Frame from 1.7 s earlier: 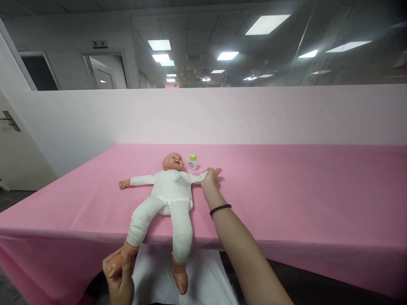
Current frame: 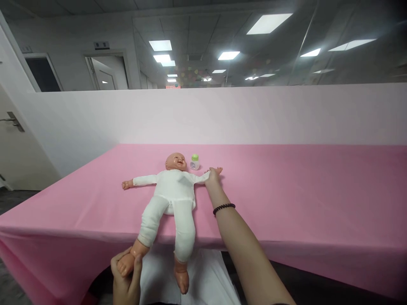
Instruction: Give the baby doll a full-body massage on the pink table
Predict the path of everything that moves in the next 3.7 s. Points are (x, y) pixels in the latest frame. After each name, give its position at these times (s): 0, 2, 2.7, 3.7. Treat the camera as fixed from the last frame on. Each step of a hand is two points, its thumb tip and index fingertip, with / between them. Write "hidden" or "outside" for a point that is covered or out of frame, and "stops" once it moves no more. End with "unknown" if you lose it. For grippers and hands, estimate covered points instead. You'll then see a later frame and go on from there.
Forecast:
left hand: (138, 254)/(127, 252) (139, 170)/(136, 167) (168, 180)/(171, 172) (145, 167)/(140, 166)
right hand: (209, 169)/(211, 167) (194, 262)/(204, 253) (183, 185)/(186, 180) (194, 273)/(197, 270)

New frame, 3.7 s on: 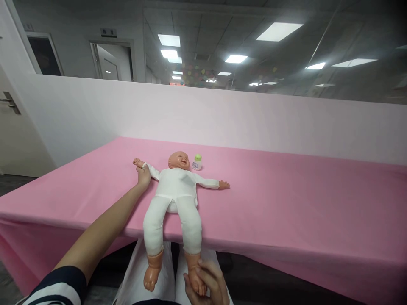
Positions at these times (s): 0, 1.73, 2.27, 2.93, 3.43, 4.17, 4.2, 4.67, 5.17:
right hand: (192, 272)/(196, 268) (198, 282)/(199, 266) (191, 201)/(189, 189) (200, 250)/(197, 231) (188, 286)/(185, 274) (183, 198)/(183, 187) (183, 197)/(183, 187) (194, 247)/(194, 227) (189, 283)/(182, 267)

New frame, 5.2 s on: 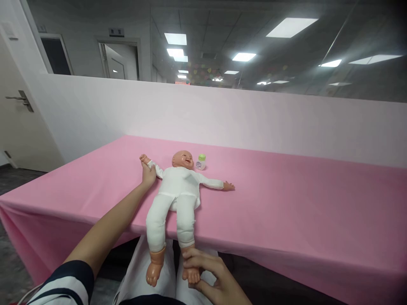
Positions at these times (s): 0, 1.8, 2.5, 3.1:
right hand: (191, 282)/(184, 265) (196, 271)/(188, 257) (184, 201)/(181, 189) (197, 293)/(191, 265)

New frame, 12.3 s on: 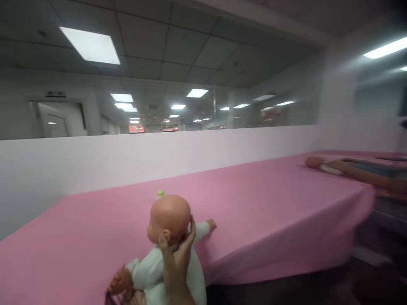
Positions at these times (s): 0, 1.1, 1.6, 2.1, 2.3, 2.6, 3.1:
baby doll with white cloth body: hidden (178, 285) (148, 304) (139, 256) (141, 238) stops

